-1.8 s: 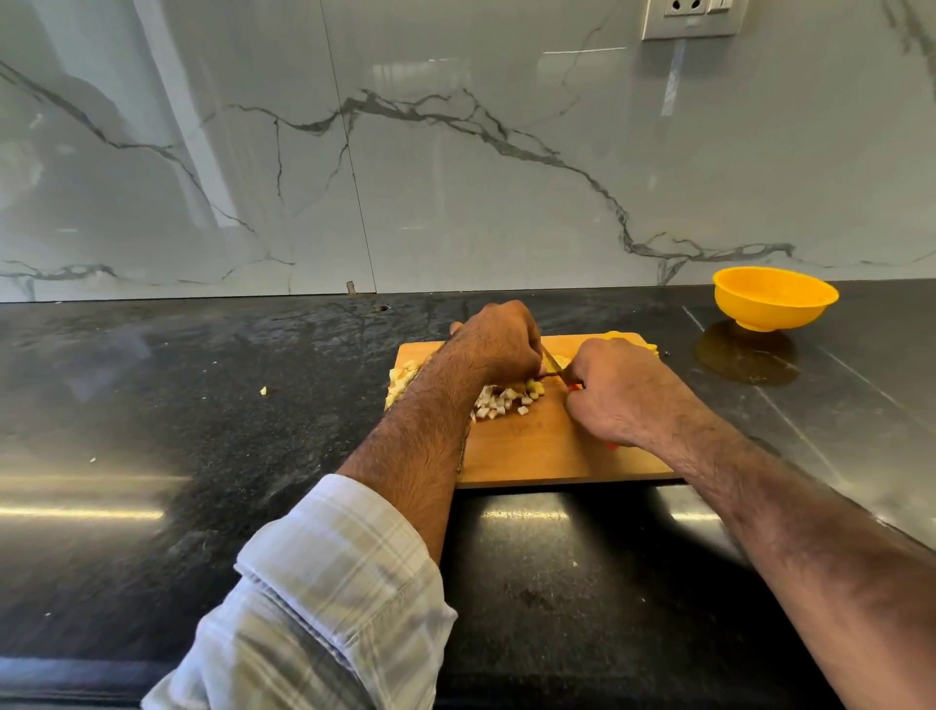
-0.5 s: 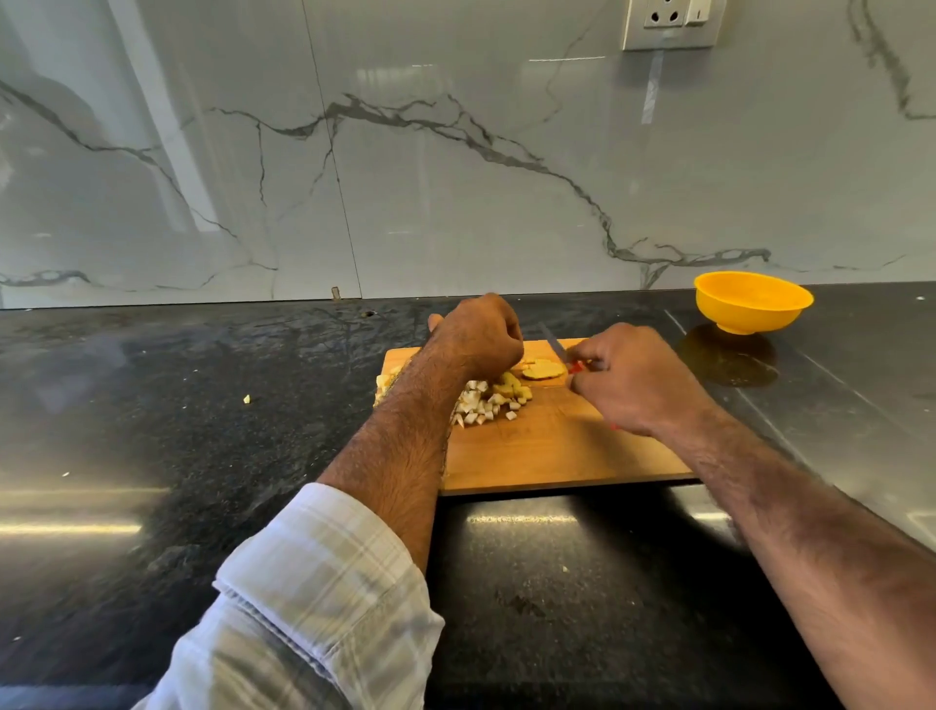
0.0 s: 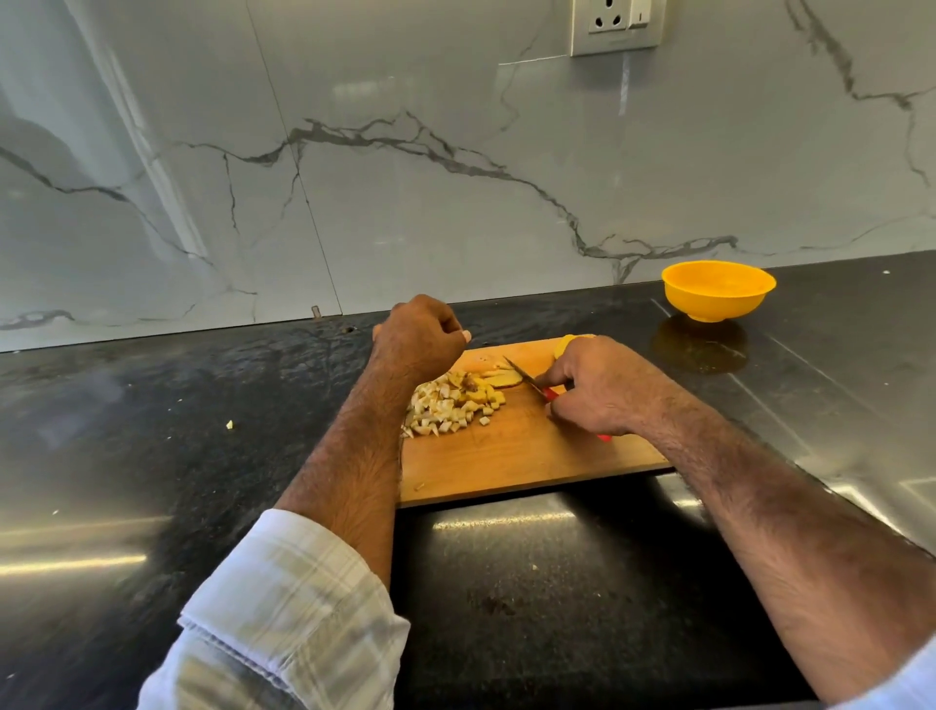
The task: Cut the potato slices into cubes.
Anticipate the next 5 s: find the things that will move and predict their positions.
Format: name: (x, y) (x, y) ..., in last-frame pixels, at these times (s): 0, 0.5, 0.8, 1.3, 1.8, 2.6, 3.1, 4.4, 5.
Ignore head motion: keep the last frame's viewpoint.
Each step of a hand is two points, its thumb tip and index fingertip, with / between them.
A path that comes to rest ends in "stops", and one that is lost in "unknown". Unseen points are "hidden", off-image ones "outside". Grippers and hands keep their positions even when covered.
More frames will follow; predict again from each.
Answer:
small knife with red handle: (547, 392) (541, 383) (536, 386) (604, 329) (607, 325) (578, 333) (563, 381) (562, 388) (551, 383)
yellow potato slice: hidden hidden hidden (558, 350) (571, 349) (538, 333) (524, 330) hidden (518, 376)
left hand: (469, 330)/(460, 340) (468, 332)/(459, 340) (468, 329)/(460, 338) (559, 364)/(553, 336) (564, 357)/(567, 319) (514, 329)/(509, 296) (508, 328)/(488, 300) (533, 369)/(514, 349) (516, 378)/(513, 352)
right hand: (550, 402)/(532, 378) (547, 391)/(530, 372) (543, 388)/(527, 376) (614, 325)/(609, 335) (615, 316)/(614, 327) (585, 334)/(590, 349) (551, 369)/(569, 363) (556, 395)/(549, 361) (540, 398)/(538, 365)

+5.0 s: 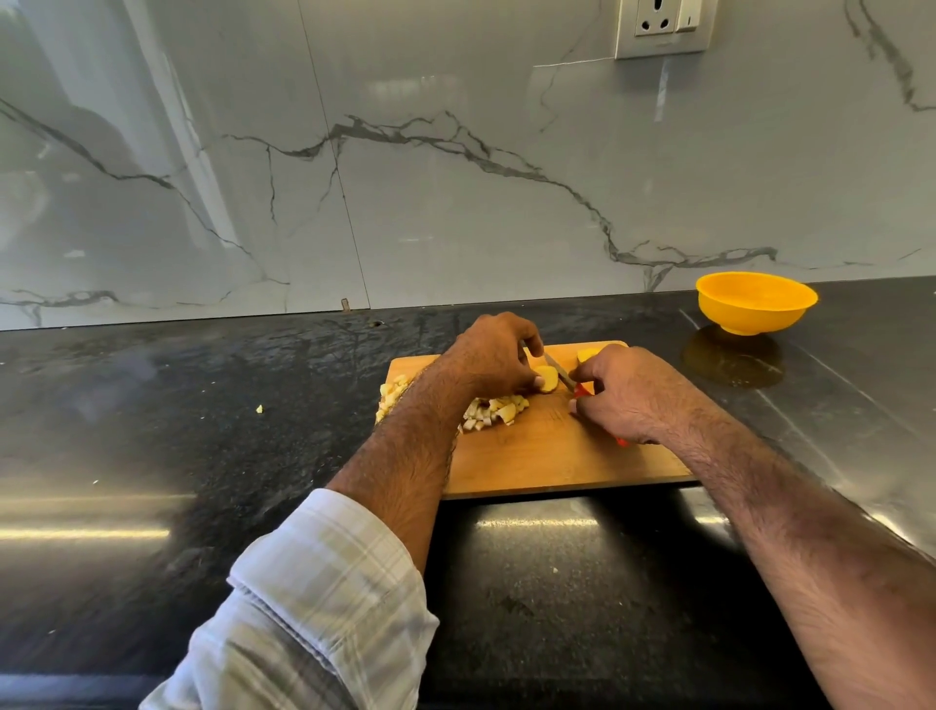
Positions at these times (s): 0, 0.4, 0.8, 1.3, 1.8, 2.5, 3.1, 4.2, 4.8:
small knife with red handle: (578, 388) (576, 388) (570, 394) (567, 397) (567, 392) (569, 397) (564, 394) (554, 400) (597, 381)
left hand: (542, 381)/(540, 354) (541, 383)/(539, 373) (534, 381)/(541, 370) (534, 382)/(543, 374) (539, 379)/(542, 372) (540, 381)/(543, 374) (535, 380)/(537, 373) (525, 382)/(530, 378) (571, 377)/(538, 350)
right hand: (566, 402)/(565, 369) (569, 399)/(566, 368) (567, 405)/(569, 395) (562, 409)/(561, 394) (561, 398)/(562, 392) (566, 403)/(561, 388) (558, 399)/(555, 392) (549, 404)/(547, 389) (592, 388)/(586, 367)

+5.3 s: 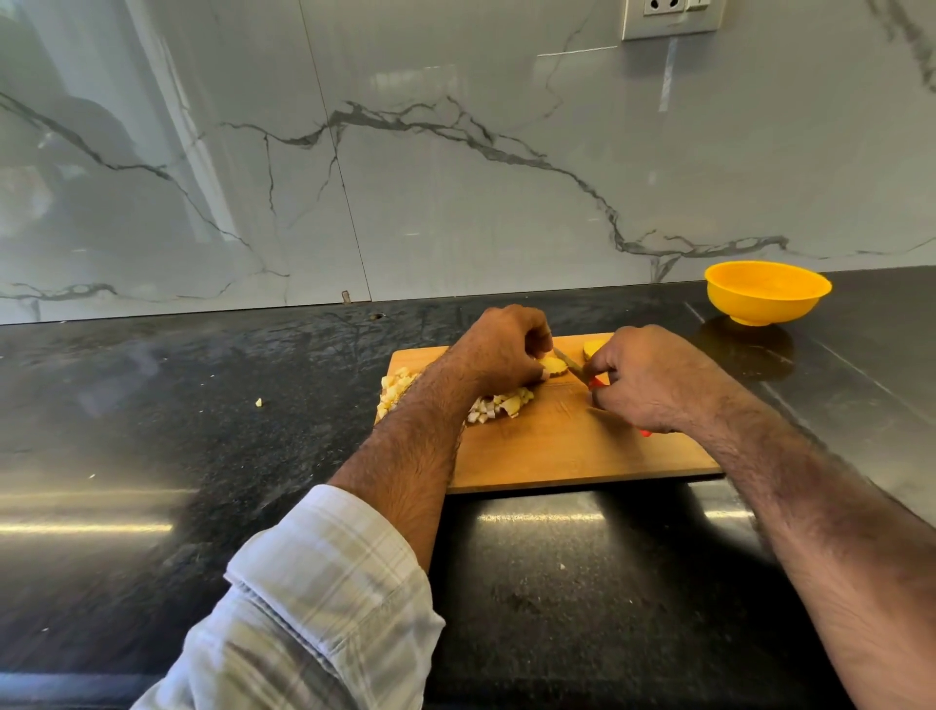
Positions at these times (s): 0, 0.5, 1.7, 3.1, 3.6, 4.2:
small knife with red handle: (591, 381) (582, 382) (570, 380) (562, 386) (561, 375) (553, 383)
yellow potato slice: (553, 365) (556, 368) (545, 367) (541, 366) stops
left hand: (545, 371)/(548, 346) (549, 363)/(545, 358) (536, 370)/(538, 355) (527, 370)/(532, 357) stops
right hand: (587, 389)/(583, 373) (582, 396)/(579, 387) (568, 388)/(570, 381) (558, 401)/(559, 378) (557, 384)/(553, 371) (546, 396)/(550, 380)

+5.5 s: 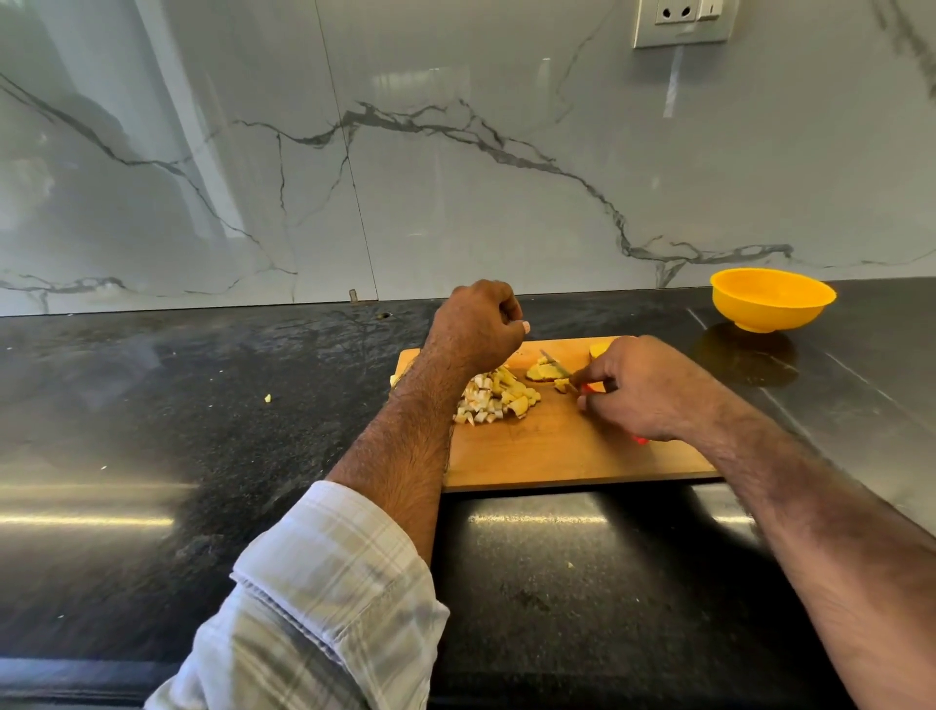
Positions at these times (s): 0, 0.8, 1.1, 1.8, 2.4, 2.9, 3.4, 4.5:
small knife with red handle: (582, 386) (585, 371) (586, 364) (593, 366) (605, 366) (642, 337) (654, 322) (627, 333)
yellow potato slice: (546, 372) (526, 378) hidden hidden hidden hidden hidden hidden
left hand: (524, 322)/(518, 319) (536, 328)/(523, 324) (547, 339)/(527, 326) (548, 349)/(528, 329) (506, 344)/(509, 323) (566, 347)/(556, 327) (610, 369)/(608, 317) (576, 358)/(580, 347)
right hand: (576, 395)/(569, 376) (594, 391)/(590, 368) (594, 387)/(593, 364) (601, 389)/(599, 365) (608, 382)/(610, 364) (647, 340)/(652, 346) (654, 329)/(661, 336) (626, 339)/(636, 339)

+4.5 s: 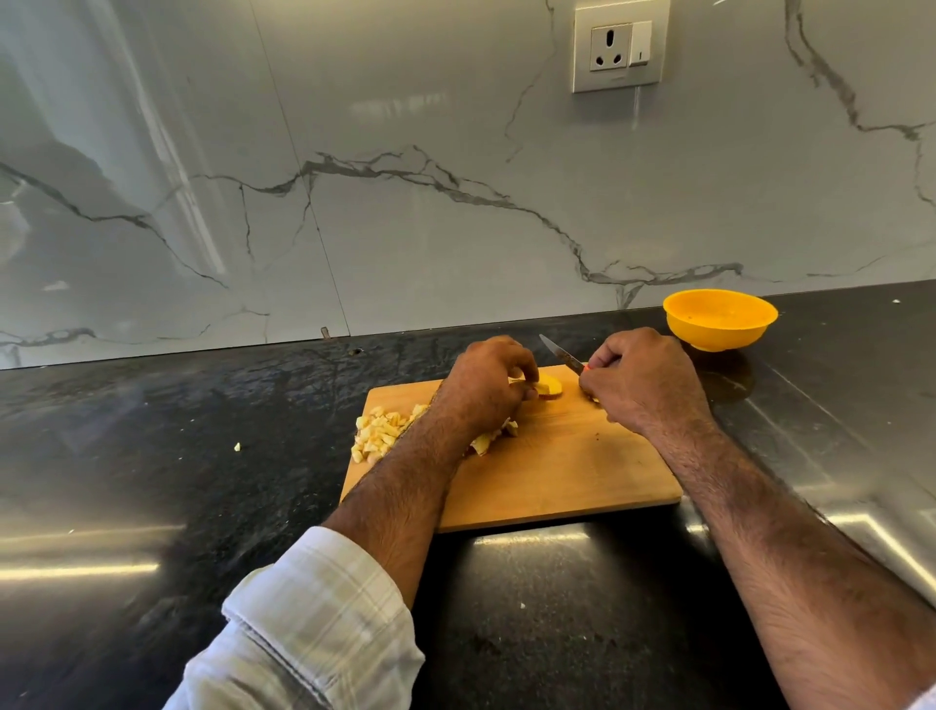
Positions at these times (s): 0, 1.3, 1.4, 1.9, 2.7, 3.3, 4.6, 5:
small knife with red handle: (579, 366) (558, 400) (563, 397) (543, 412) (534, 411) (532, 409) (521, 416) (519, 413)
yellow potato slice: (547, 385) (515, 400) (514, 399) (517, 402) (514, 405) (513, 404) (504, 419) (499, 419)
left hand: (535, 391)/(538, 380) (513, 398)/(507, 390) (507, 391)/(505, 378) (513, 395)/(508, 392) (512, 402)/(512, 395) (505, 400)/(508, 398) (482, 394)/(503, 400) (484, 396)/(500, 396)
right hand: (579, 372)/(588, 372) (557, 414)/(566, 405) (561, 409)/(570, 401) (537, 426)/(543, 409) (529, 425)/(532, 411) (529, 422)/(533, 417) (516, 435)/(518, 412) (514, 420)/(521, 409)

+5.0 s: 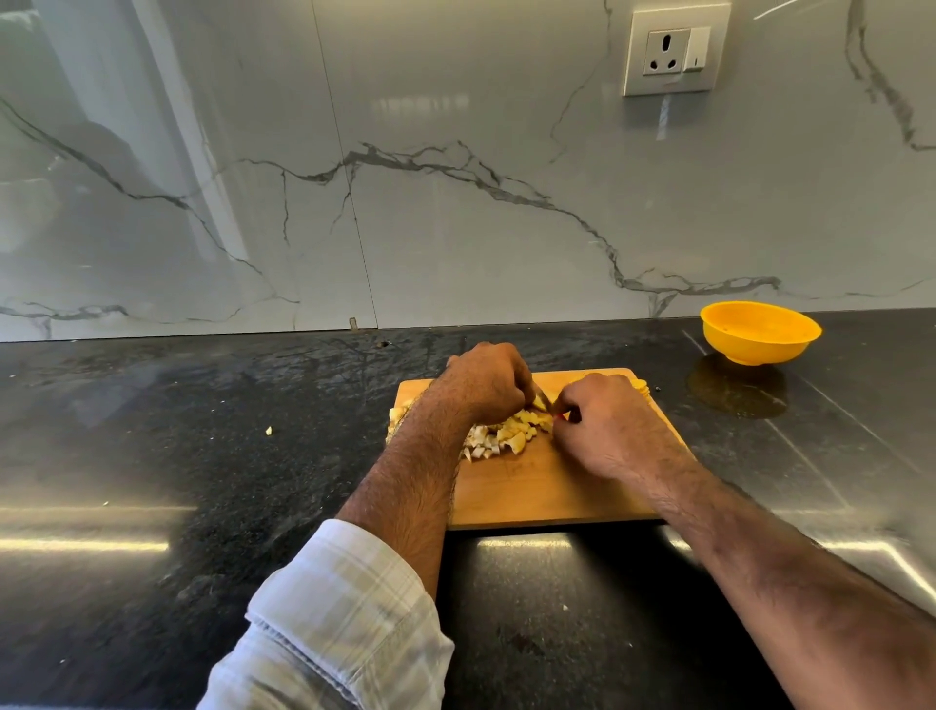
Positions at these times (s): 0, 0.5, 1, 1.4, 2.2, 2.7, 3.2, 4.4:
small knife with red handle: (556, 414) (595, 423) (596, 418) (606, 427) (591, 401) (570, 413) (570, 420) (561, 415)
left hand: (518, 395)/(535, 396) (537, 404)/(554, 378) (566, 406)/(551, 369) (551, 391)/(547, 371) (560, 399)/(549, 385) (557, 404)/(548, 396) (545, 404)/(540, 396) (537, 401)/(533, 397)
right hand: (551, 420)/(557, 410) (590, 428)/(591, 421) (591, 428)/(591, 414) (600, 430)/(599, 414) (586, 412)/(587, 397) (562, 437)/(571, 411) (561, 432)/(567, 420) (558, 439)/(567, 423)

